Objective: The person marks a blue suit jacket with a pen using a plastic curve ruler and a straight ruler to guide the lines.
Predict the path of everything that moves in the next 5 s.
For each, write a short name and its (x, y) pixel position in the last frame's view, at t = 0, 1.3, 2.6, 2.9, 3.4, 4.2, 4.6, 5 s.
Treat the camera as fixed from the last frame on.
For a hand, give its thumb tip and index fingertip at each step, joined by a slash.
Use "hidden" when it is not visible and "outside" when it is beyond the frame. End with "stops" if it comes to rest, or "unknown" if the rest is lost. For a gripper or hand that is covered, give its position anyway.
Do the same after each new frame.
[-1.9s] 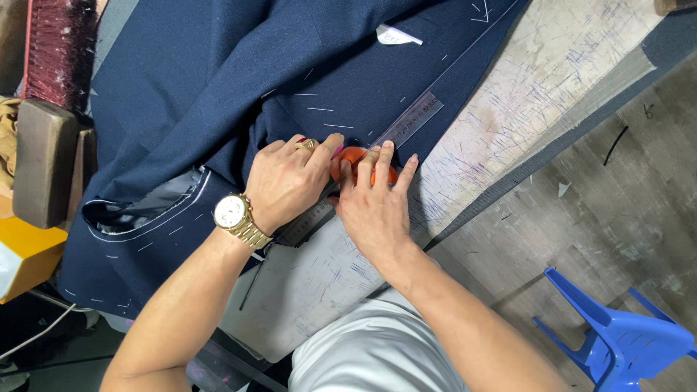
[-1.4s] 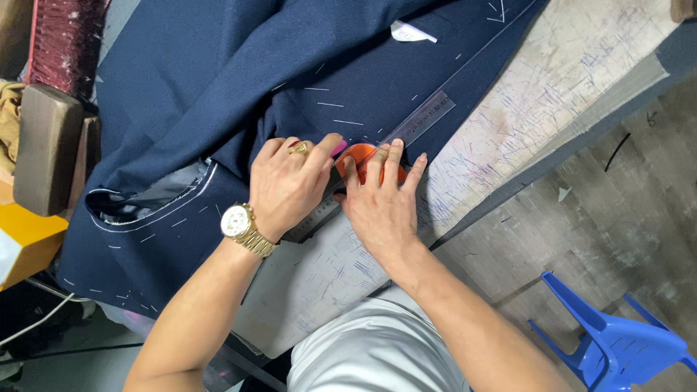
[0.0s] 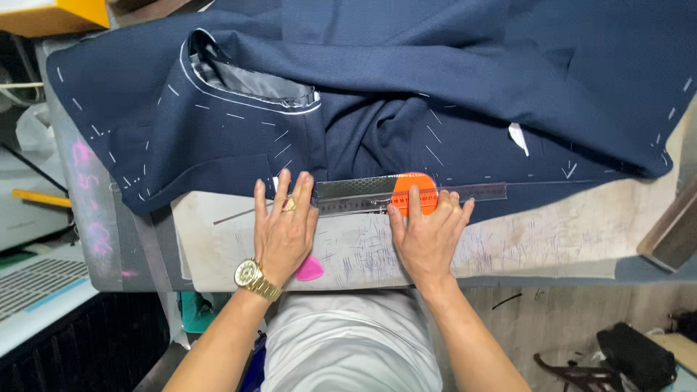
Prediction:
navy blue suit jacket: (370, 103) (352, 102) (355, 100) stops
left hand: (315, 207)/(311, 176) (310, 199)/(316, 172) (322, 217)/(309, 180) (322, 219)/(311, 183) (305, 202)/(313, 193) (299, 187)/(305, 190) stops

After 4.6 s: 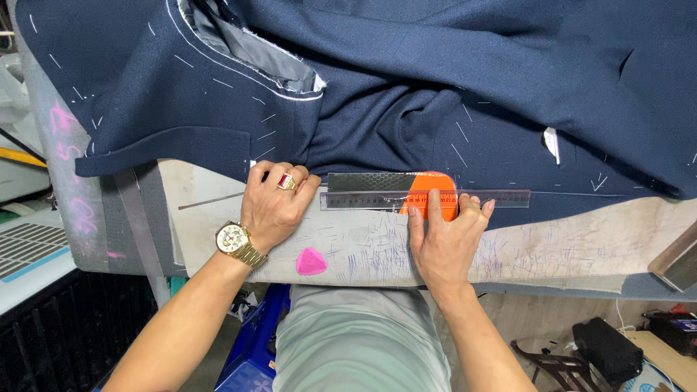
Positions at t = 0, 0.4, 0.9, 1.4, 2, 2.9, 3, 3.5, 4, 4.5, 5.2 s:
clear straight ruler: (425, 199) (424, 199) (424, 199) (425, 198) (424, 199) (463, 251) stops
navy blue suit jacket: (387, 84) (386, 82) (385, 82) (389, 80) (442, 123) stops
left hand: (309, 178)/(313, 181) (307, 177)/(313, 182) (306, 177)/(313, 180) (306, 179)/(316, 180) (429, 211)/(443, 186) (448, 202)/(442, 187) (448, 203)/(442, 188) (453, 207)/(443, 187) (461, 212)/(444, 188) (451, 209)/(445, 184) (452, 210)/(446, 183)
right hand: (412, 205)/(434, 191) (411, 204)/(433, 191) (411, 204)/(433, 191) (413, 207)/(433, 189) (422, 221)/(439, 195) (480, 217)/(484, 211) stops

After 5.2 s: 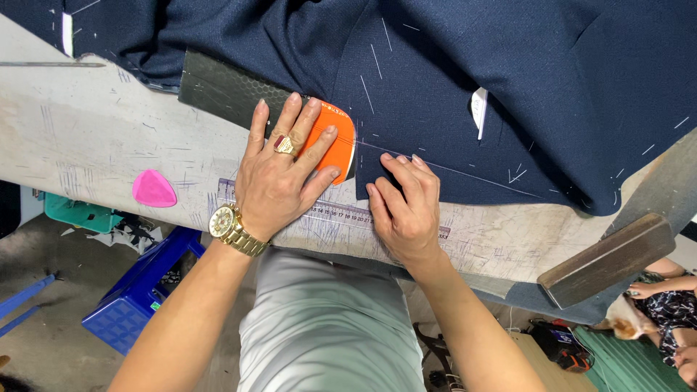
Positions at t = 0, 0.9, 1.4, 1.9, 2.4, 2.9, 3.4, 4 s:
orange plastic curve template: (328, 140) (329, 141) (331, 141) (328, 142) (326, 138) (328, 139) (326, 155) (325, 149)
blue and clear pen: hidden hidden hidden hidden hidden hidden (578, 198) (383, 242)
left hand: (341, 167)/(339, 129) (337, 166)/(336, 130) (333, 171)/(333, 129) (330, 169)/(327, 124) (315, 140)/(315, 126) (314, 146)/(315, 126) (338, 172)/(333, 140) (327, 167)/(338, 137)
right hand: (368, 183)/(374, 181) (371, 186)/(375, 182) (368, 180)/(372, 173) outside unknown

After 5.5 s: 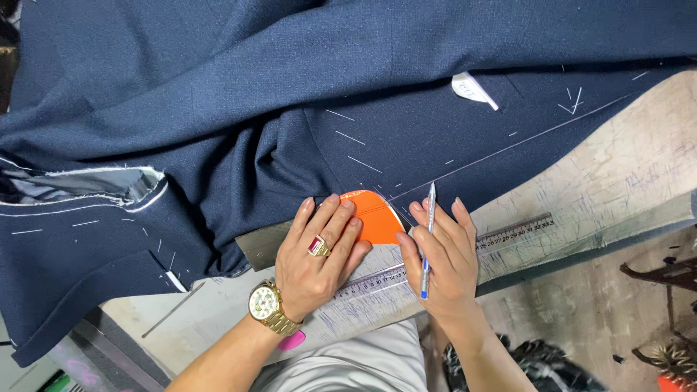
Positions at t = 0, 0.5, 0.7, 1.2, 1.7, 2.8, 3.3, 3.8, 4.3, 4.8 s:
blue and clear pen: (428, 241) (431, 240) (431, 239) (432, 238) (438, 239) (439, 239) (446, 243) (471, 258) (468, 270) (464, 270)
left hand: (369, 240)/(361, 220) (371, 239)/(363, 220) (371, 238)/(363, 220) (369, 238)/(367, 220) (370, 238)/(376, 221) (370, 237)/(381, 218) (371, 240)/(405, 217) (367, 238)/(404, 217) (386, 234)/(402, 216) (384, 235)/(401, 216)
right hand: (397, 232)/(407, 230) (400, 231)/(409, 231) (402, 231)/(411, 230) (404, 231)/(413, 229) (412, 229)/(419, 231) (416, 227)/(420, 228) (434, 241)/(430, 229) (459, 248)/(443, 238) (456, 254)/(440, 257) (455, 252)/(442, 254)

